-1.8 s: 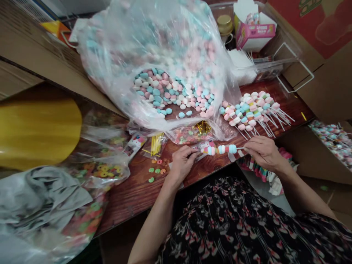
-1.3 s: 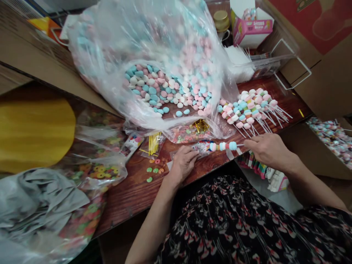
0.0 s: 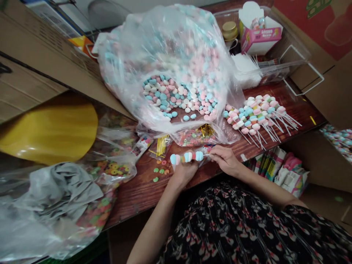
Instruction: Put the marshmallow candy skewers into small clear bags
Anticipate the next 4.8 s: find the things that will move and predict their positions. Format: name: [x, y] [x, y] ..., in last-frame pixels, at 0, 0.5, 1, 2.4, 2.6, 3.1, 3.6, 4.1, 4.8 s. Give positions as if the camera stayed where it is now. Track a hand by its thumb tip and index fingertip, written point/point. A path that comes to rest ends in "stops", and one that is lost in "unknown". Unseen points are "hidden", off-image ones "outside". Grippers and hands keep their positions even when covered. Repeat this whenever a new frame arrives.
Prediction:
blue-tipped marshmallow skewer: [188, 157] [212, 140] [229, 153] [227, 153] [223, 158] [216, 159] [211, 160] [207, 163] [206, 162]
small clear printed bag: [195, 157] [202, 155] [202, 156] [203, 158] [205, 159] [203, 161] [203, 162] stops
left hand: [199, 157]/[199, 161] [202, 159]/[199, 162] [203, 157]/[200, 159] [206, 162]/[206, 165] [207, 163]/[209, 161] [208, 165]/[212, 160] [211, 167]/[207, 163] [217, 167]/[212, 164] [213, 170]/[211, 162]
right hand: [211, 155]/[209, 159] [229, 148]/[226, 151] [252, 152]/[250, 155] [251, 153]/[246, 152] [253, 154]/[244, 154] [244, 158]/[236, 156] [234, 156]/[234, 157] [219, 159]/[220, 161] [219, 152]/[219, 153]

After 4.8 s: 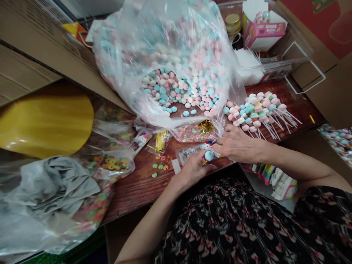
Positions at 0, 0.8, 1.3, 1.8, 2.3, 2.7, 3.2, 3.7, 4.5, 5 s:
blue-tipped marshmallow skewer: [206, 158] [205, 160] [207, 166] [208, 165] [208, 168] [205, 168] [200, 165] [193, 153] [187, 170] [184, 183]
small clear printed bag: [203, 161] [201, 163] [204, 168] [204, 167] [207, 168] [205, 168] [199, 166] [193, 154] [187, 173] [183, 184]
left hand: [213, 166]/[211, 159] [214, 173]/[210, 168] [217, 187]/[206, 177] [217, 181]/[211, 172] [222, 181]/[217, 174] [220, 180]/[215, 174] [206, 152]/[207, 156] [193, 142]/[194, 143] [190, 151]/[193, 157] [198, 169]/[198, 174]
right hand: [220, 148]/[220, 150] [221, 150]/[224, 154] [220, 159]/[224, 162] [224, 163]/[226, 165] [214, 168]/[215, 168] [211, 165]/[214, 165] [210, 138]/[206, 143] [196, 146]/[198, 148] [194, 147]/[185, 145] [199, 165]/[202, 166]

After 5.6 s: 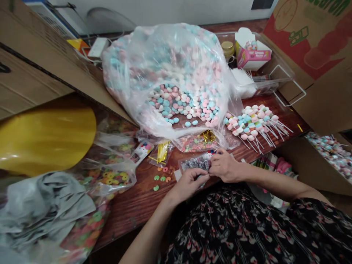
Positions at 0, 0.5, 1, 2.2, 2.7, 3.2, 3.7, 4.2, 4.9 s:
blue-tipped marshmallow skewer: [200, 182] [193, 179] [195, 159] [200, 161] [202, 160] [204, 181] [210, 185] [207, 144] [174, 197]
small clear printed bag: [200, 183] [193, 181] [195, 162] [200, 165] [202, 164] [203, 182] [208, 186] [208, 142] [173, 201]
gold twist tie: hidden hidden [201, 135] [196, 148] [197, 148] [213, 165] hidden hidden hidden
left hand: [210, 177]/[210, 182] [195, 162]/[196, 165] [197, 144]/[196, 147] [202, 152]/[204, 153] [204, 151]/[204, 155] [214, 173]/[213, 177] [216, 189]/[216, 187] [215, 165]/[215, 165] [176, 205]/[179, 195]
right hand: [211, 173]/[212, 175] [204, 141]/[204, 143] [203, 138]/[199, 140] [206, 149]/[198, 151] [207, 152]/[209, 154] [218, 174]/[217, 176] [220, 188]/[221, 185] [210, 150]/[212, 155] [181, 193]/[182, 196]

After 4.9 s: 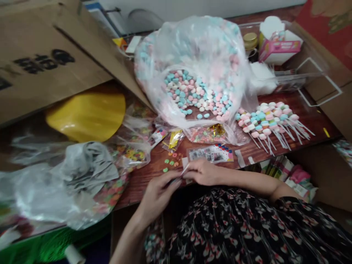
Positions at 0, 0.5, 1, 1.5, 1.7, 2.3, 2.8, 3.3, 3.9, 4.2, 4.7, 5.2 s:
pink marshmallow skewer: hidden hidden hidden hidden [260, 139] [256, 146] [258, 147] [245, 146] [242, 149] [240, 151] [234, 155] [228, 155]
left hand: [179, 185]/[183, 178] [177, 199]/[179, 201] [212, 158]/[217, 156] [216, 155]/[217, 155] [216, 154]/[217, 157] [213, 156]/[214, 156] [213, 153]/[213, 153] [214, 153]/[214, 154] [215, 154]/[213, 156] [214, 154]/[212, 156] [215, 157]/[213, 158] [218, 161]/[220, 149]
right hand: [185, 176]/[185, 178] [249, 142]/[244, 141] [281, 131]/[280, 129] [283, 130]/[276, 129] [283, 141]/[280, 145] [266, 150]/[268, 158] [275, 150]/[272, 152] [260, 152]/[258, 154] [257, 154]/[255, 157] [255, 157]/[252, 159] [253, 156]/[248, 159] [246, 155]/[241, 155]

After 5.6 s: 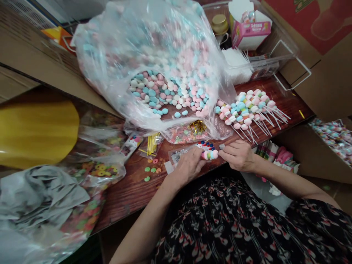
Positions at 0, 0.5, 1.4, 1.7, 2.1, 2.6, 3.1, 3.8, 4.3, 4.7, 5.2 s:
pink marshmallow skewer: [208, 155] [206, 160] [201, 158] [198, 161] [198, 166] [197, 175] [197, 174] [196, 173] [206, 186] [209, 180] [192, 179]
small clear printed bag: [201, 156] [203, 163] [197, 161] [196, 165] [196, 169] [196, 176] [196, 176] [196, 176] [206, 189] [209, 183] [192, 181]
left hand: [206, 160]/[206, 155] [213, 171]/[207, 167] [202, 171]/[201, 151] [204, 170]/[202, 167] [208, 176]/[204, 167] [212, 180]/[206, 173] [219, 188]/[216, 174] [195, 163]/[199, 168] [204, 170]/[206, 174] [210, 163]/[211, 169] [201, 162]/[198, 171]
right hand: [225, 155]/[220, 156] [217, 157]/[218, 158] [213, 154]/[213, 155] [206, 157]/[209, 157] [205, 161]/[208, 160] [201, 174]/[204, 170] [204, 180]/[209, 178] [201, 168]/[197, 156] [210, 176]/[208, 167] [212, 159]/[213, 163] [206, 161]/[196, 161]

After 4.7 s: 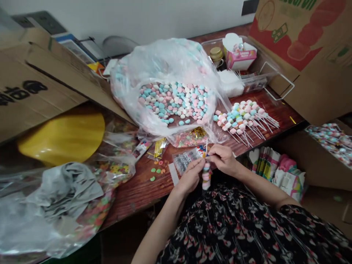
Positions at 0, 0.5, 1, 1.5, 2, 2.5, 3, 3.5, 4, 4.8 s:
pink marshmallow skewer: [206, 175] [192, 174] [189, 169] [186, 165] [183, 161] [189, 161] [187, 162] [187, 165] [188, 166] [187, 182]
small clear printed bag: [206, 177] [191, 176] [189, 171] [186, 167] [184, 163] [188, 163] [187, 164] [187, 167] [187, 168] [185, 183]
gold twist tie: hidden hidden hidden hidden [198, 130] [199, 139] [188, 149] [189, 151] [194, 154] hidden
left hand: [207, 159]/[209, 167] [200, 160]/[197, 168] [198, 166]/[200, 172] [190, 169]/[190, 177] [184, 151]/[186, 153] [192, 149]/[193, 152] [191, 150]/[193, 151] [189, 152]/[190, 159] unknown
right hand: [209, 156]/[210, 160] [204, 159]/[196, 159] [203, 162]/[202, 165] [192, 162]/[196, 164] [202, 130]/[202, 130] [198, 133]/[196, 137] [190, 150]/[191, 149] [193, 154]/[193, 154] [194, 157]/[198, 159] [202, 177]/[202, 174]

